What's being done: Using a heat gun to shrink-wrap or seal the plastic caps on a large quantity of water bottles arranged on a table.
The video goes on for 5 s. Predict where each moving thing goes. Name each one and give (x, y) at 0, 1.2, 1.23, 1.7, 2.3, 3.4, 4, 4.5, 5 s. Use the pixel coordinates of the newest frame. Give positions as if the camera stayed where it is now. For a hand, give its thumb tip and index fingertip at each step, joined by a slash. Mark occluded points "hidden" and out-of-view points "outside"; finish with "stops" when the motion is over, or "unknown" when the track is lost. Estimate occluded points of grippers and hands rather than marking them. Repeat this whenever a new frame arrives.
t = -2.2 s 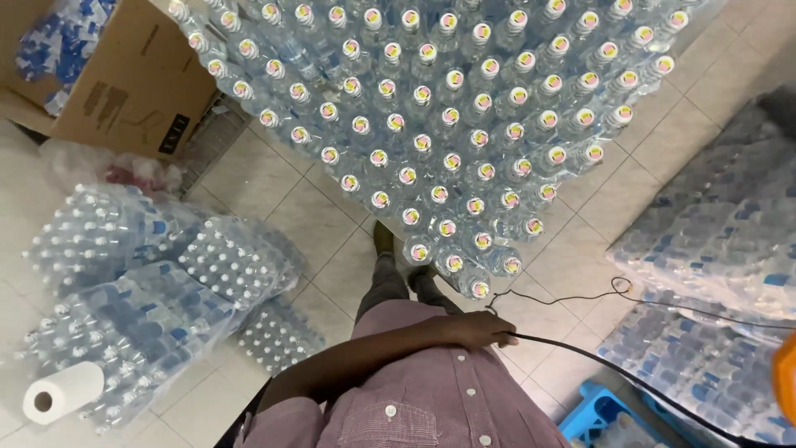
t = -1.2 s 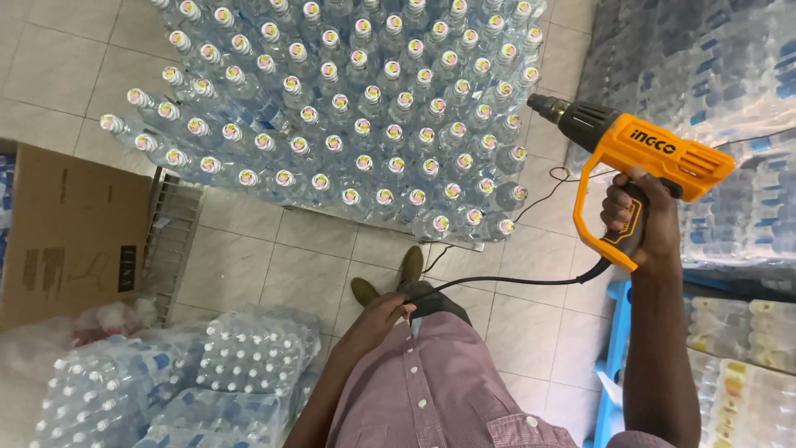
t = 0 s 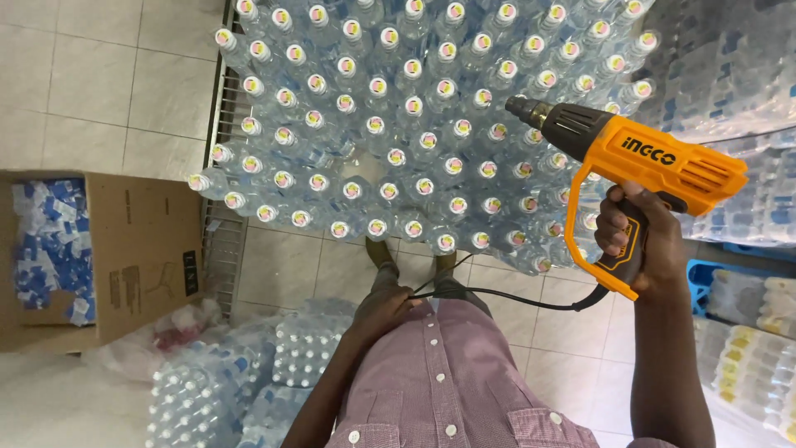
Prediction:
orange heat gun: (632, 159) (548, 122) (545, 123) (511, 135) (473, 106) (376, 84) (329, 88) (293, 78) (377, 71)
black power cord: (510, 296) (476, 273) (475, 274) (462, 278) (431, 266) (387, 257) (367, 256) (351, 252) (373, 250)
left hand: (420, 303)/(409, 311) (406, 292)/(398, 295) (406, 293)/(400, 292) (399, 291)/(392, 296) (377, 286)/(378, 295) (353, 281)/(352, 295) (345, 283)/(347, 295) (337, 279)/(346, 293) (349, 274)/(348, 283)
right hand: (629, 188)/(618, 201) (551, 153)/(547, 167) (548, 154)/(545, 168) (515, 167)/(513, 179) (477, 138)/(474, 151) (385, 117)/(387, 130) (340, 118)/(344, 131) (306, 111)/(311, 123) (380, 110)/(381, 123)

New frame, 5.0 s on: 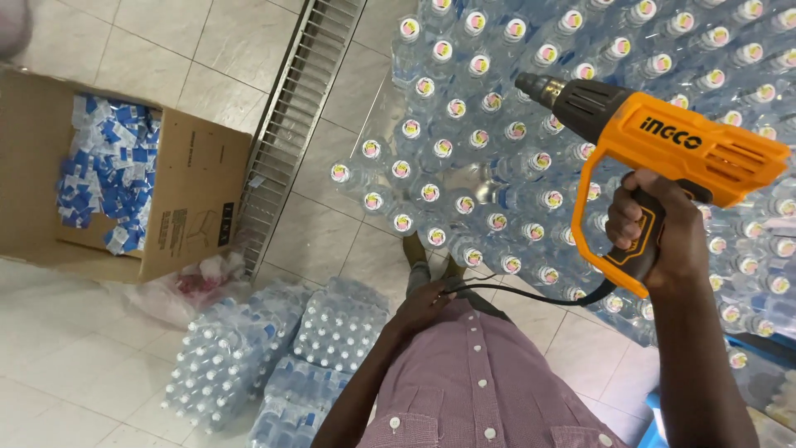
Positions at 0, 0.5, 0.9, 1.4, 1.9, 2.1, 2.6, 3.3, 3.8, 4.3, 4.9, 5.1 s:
orange heat gun: (653, 139) (601, 107) (555, 77) (532, 66) (715, 286) outside outside outside outside outside outside outside
black power cord: (522, 292) (505, 277) (486, 265) (478, 264) (572, 362) (622, 407) (751, 421) outside outside outside (749, 365) (729, 362)
left hand: (454, 294)/(446, 301) (446, 288)/(438, 299) (438, 285)/(446, 284) (436, 290)/(437, 297) (482, 312)/(480, 318) (517, 337)/(514, 337) (600, 361)/(591, 361) (667, 369)/(643, 370) (655, 365)/(646, 360) (653, 363)/(642, 357) (608, 355)/(604, 352) (588, 354)/(591, 345)
right hand: (637, 179)/(631, 191) (588, 144)/(587, 159) (548, 117)/(547, 131) (528, 110)/(528, 123) (705, 334)/(685, 333) outside/(786, 421) outside outside outside outside outside outside

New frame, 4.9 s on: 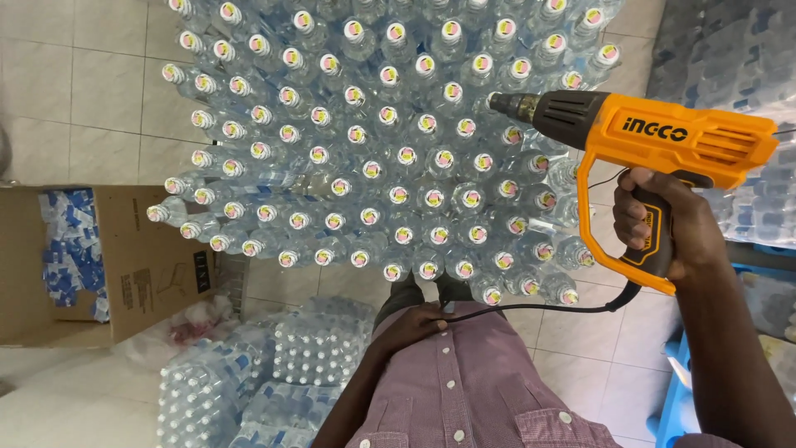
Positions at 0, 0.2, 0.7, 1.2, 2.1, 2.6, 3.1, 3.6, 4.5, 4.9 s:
orange heat gun: (637, 133) (608, 126) (551, 106) (505, 95) (426, 91) (379, 71) (321, 57) (259, 47) (172, 37) (329, 76)
black power cord: (532, 306) (513, 307) (477, 293) (458, 286) (428, 280) (399, 268) (366, 259) (330, 247) (292, 233) (373, 270)
left hand: (446, 324)/(456, 320) (433, 326)/(445, 316) (405, 320)/(419, 310) (393, 318)/(406, 311) (383, 318)/(398, 314) (370, 320)/(385, 316) (352, 323)/(371, 315) (332, 320)/(354, 308) (327, 313)/(341, 313) (341, 311)/(354, 306)
right hand: (635, 176)/(629, 189) (608, 168)/(602, 182) (548, 144)/(545, 159) (506, 137)/(504, 149) (434, 132)/(435, 143) (385, 111)/(390, 123) (330, 95)/(336, 107) (269, 81)/(279, 91) (190, 73)/(203, 83) (339, 137)/(347, 150)

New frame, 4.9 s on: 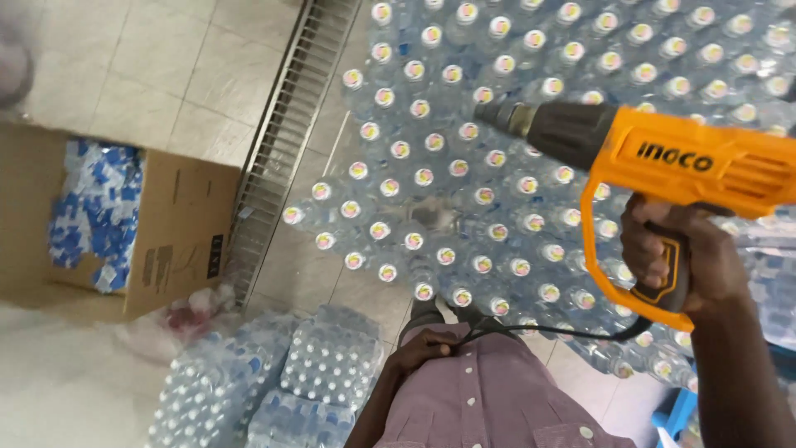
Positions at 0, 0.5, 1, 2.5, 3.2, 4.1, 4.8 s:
orange heat gun: (653, 156) outside outside outside outside outside (754, 158)
black power cord: (553, 330) (678, 444) (740, 423) (730, 400) (699, 388) (641, 348) (587, 322)
left hand: (452, 350)/(461, 346) (529, 373)/(532, 376) (585, 404)/(591, 402) (572, 404)/(580, 397) (543, 402)/(552, 393) (503, 390)/(513, 378) (472, 377)/(480, 363)
right hand: (640, 215)/(645, 229) outside outside outside outside outside (738, 191)/(729, 201)

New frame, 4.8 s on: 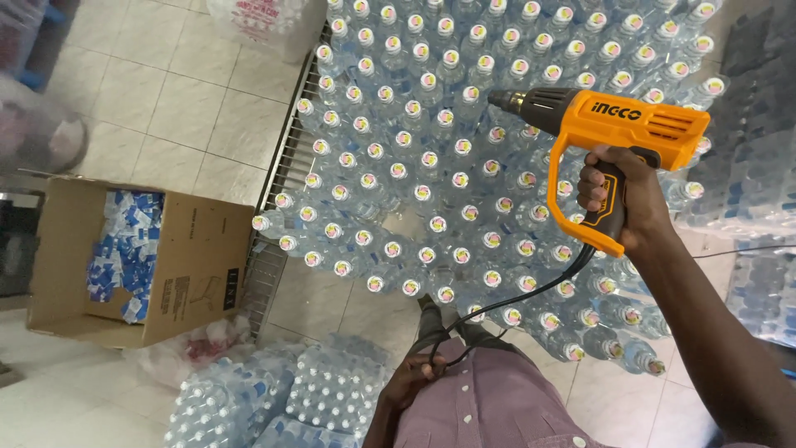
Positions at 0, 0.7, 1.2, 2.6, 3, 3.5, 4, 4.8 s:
orange heat gun: (602, 121) (526, 99) (468, 79) (590, 82) outside outside outside outside
black power cord: (516, 299) (465, 282) (434, 269) (507, 318) outside outside outside outside
left hand: (433, 371)/(443, 359) (410, 357)/(424, 351) (403, 353)/(417, 346) (425, 360)/(442, 354) (531, 404)/(538, 404) outside/(749, 447) outside (772, 214)/(760, 216)
right hand: (598, 152)/(594, 162) (523, 131)/(521, 139) (465, 109)/(468, 120) (582, 152)/(583, 169) outside outside outside outside

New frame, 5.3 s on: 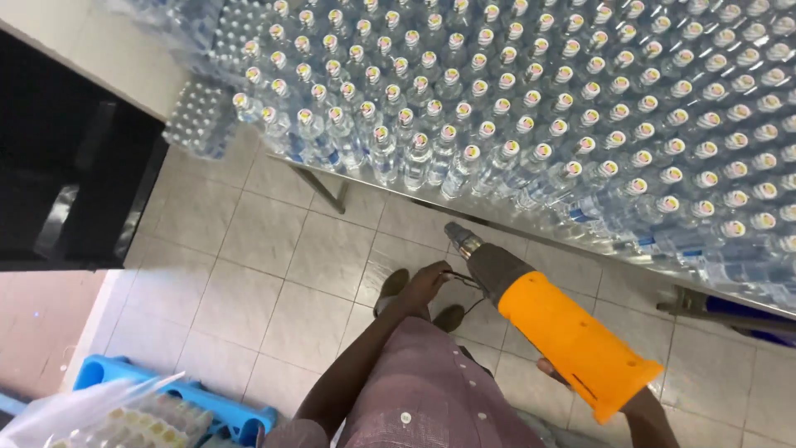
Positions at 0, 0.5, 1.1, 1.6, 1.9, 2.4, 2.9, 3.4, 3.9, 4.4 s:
orange heat gun: (553, 321) (504, 200) (453, 196) (432, 255) (412, 246) (400, 204) (401, 134) (423, 91) (449, 48) (469, 6)
black power cord: (465, 277) (434, 232) (405, 203) (385, 239) (359, 235) (336, 198) (322, 143) (309, 103) (312, 73) (312, 28)
left hand: (451, 271)/(451, 276) (412, 260)/(418, 272) (378, 226)/(378, 233) (355, 238)/(367, 221) (331, 208)/(341, 214) (303, 193)/(302, 208) (285, 176)/(287, 187) (275, 155)/(292, 165) (293, 140)/(291, 148) (290, 107)/(291, 119)
right hand: (522, 360)/(528, 365) (472, 237)/(479, 250) (415, 219)/(417, 232) (395, 275)/(396, 278) (377, 258)/(379, 264) (364, 213)/(361, 222) (368, 145)/(362, 153) (394, 105)/(391, 112) (423, 66)/(421, 75) (448, 21)/(447, 30)

